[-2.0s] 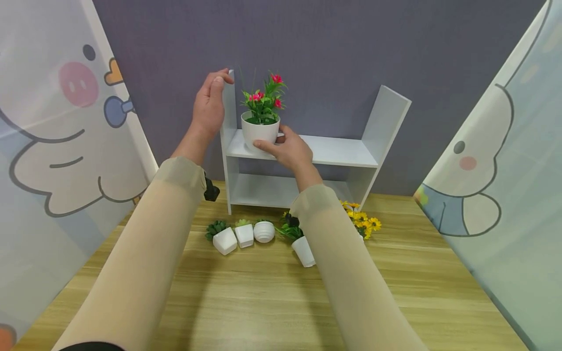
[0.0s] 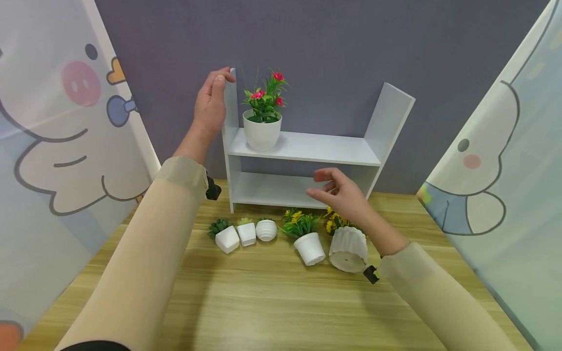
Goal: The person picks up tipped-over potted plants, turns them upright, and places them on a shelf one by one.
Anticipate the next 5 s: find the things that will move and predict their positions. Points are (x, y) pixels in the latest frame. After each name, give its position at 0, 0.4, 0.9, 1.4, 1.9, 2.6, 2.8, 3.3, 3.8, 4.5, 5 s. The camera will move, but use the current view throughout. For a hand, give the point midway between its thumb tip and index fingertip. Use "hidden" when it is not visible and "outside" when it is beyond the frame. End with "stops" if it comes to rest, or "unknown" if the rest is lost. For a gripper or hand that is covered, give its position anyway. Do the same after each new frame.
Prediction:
right hand: (313, 183) (342, 211) (364, 243) (368, 254) (368, 253) (361, 250) (359, 250) stops

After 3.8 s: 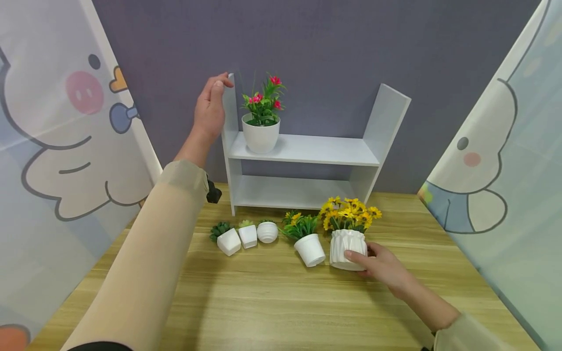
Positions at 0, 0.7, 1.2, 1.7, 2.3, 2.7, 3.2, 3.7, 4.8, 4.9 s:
right hand: (354, 253) (357, 252) (356, 252) (353, 248) (352, 245) (346, 244) (345, 243) (350, 249) (348, 245) (348, 245)

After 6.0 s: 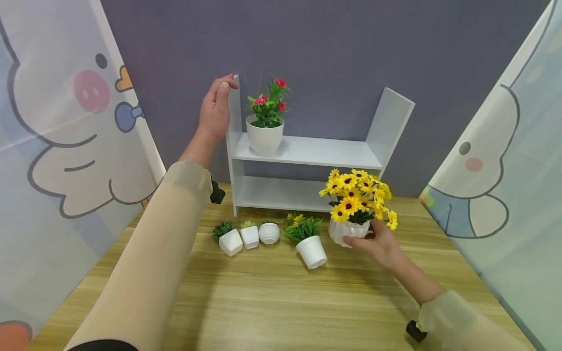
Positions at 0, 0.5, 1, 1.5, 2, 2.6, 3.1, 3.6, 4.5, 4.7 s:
yellow daisies in a ribbed white pot: (351, 214) (347, 198) (341, 171) (335, 147) (329, 137) (321, 133) (319, 130) (316, 128) stops
right hand: (354, 233) (349, 218) (343, 193) (336, 167) (328, 152) (321, 149) (318, 146) stops

